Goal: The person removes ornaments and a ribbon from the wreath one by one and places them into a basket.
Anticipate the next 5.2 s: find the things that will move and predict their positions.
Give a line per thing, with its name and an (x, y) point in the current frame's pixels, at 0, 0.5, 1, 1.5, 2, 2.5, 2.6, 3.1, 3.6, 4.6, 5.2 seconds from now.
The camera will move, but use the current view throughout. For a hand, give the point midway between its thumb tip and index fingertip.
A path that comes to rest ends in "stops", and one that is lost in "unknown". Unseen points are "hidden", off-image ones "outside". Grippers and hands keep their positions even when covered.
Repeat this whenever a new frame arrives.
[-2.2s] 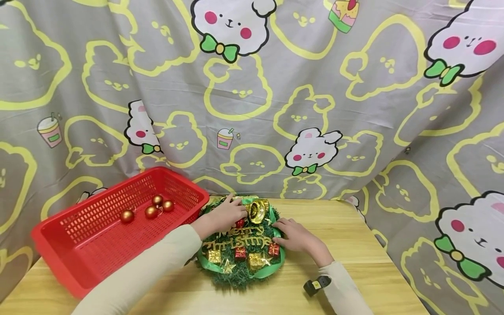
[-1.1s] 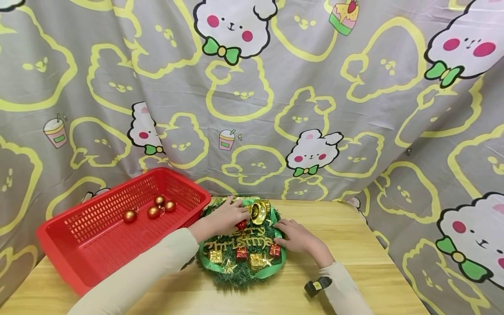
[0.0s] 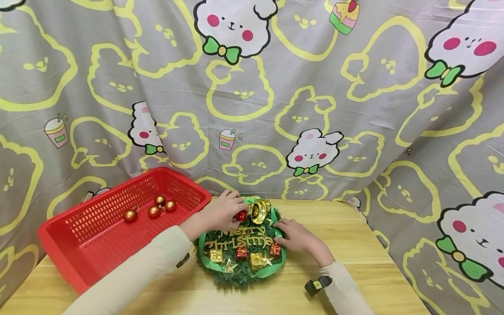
red ball ornament: (241, 216) (230, 200) (209, 190) (196, 183) (181, 184) (172, 191) (171, 193) (172, 200) (169, 205) (165, 204) (163, 205)
left hand: (243, 218) (232, 203) (211, 192) (198, 185) (184, 185) (175, 194) (174, 196) (175, 204) (171, 209) (166, 207) (164, 208)

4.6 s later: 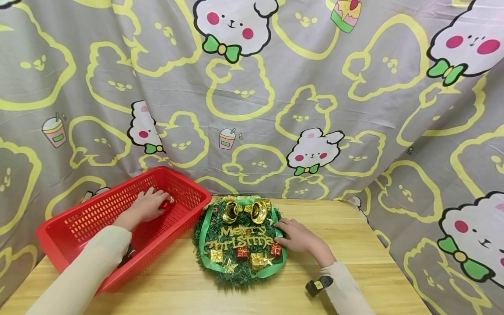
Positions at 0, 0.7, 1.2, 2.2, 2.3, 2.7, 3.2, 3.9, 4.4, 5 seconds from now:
left hand: (166, 207) (163, 208) (163, 210) (166, 206) (167, 204) (170, 195) (193, 182) (232, 181) (243, 189) (244, 193)

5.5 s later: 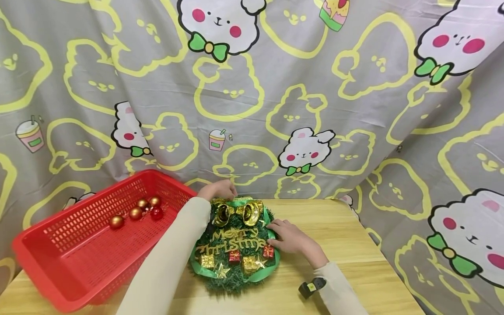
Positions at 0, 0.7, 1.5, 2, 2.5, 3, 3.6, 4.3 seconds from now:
green satin ribbon: (235, 203) (235, 202) (235, 202) (235, 200) (239, 195) (241, 189) (247, 183) (239, 187)
left hand: (234, 198) (235, 201) (230, 200) (233, 202) (238, 196) (239, 192) (246, 184) (238, 188)

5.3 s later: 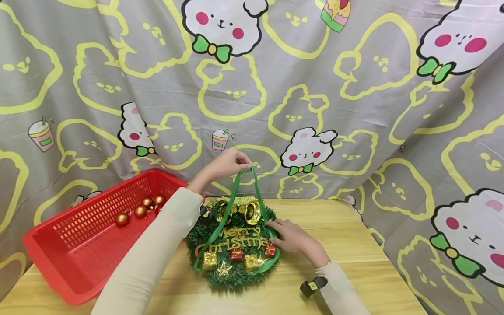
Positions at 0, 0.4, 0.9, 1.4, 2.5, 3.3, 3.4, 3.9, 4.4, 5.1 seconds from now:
green satin ribbon: (250, 167) (249, 156) (245, 145) (246, 147) (234, 123) (215, 139) (209, 140) (176, 129) (152, 127) (109, 124)
left hand: (251, 168) (250, 156) (247, 144) (247, 146) (235, 121) (213, 138) (207, 138) (175, 127) (151, 125) (104, 121)

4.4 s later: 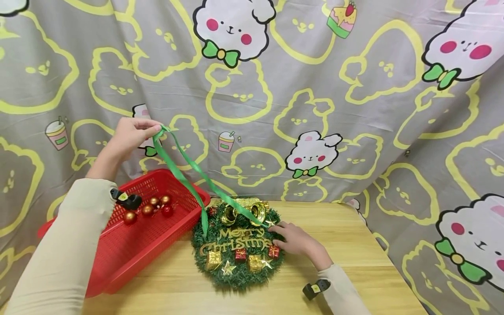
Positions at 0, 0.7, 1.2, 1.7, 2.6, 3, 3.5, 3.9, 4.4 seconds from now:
green satin ribbon: (162, 128) (122, 125) (95, 124) (81, 115) (154, 180) (154, 208) (149, 218) (149, 221) (148, 224)
left hand: (162, 126) (117, 122) (88, 122) (73, 113) (155, 177) (161, 192) (151, 206) (146, 212) (144, 216)

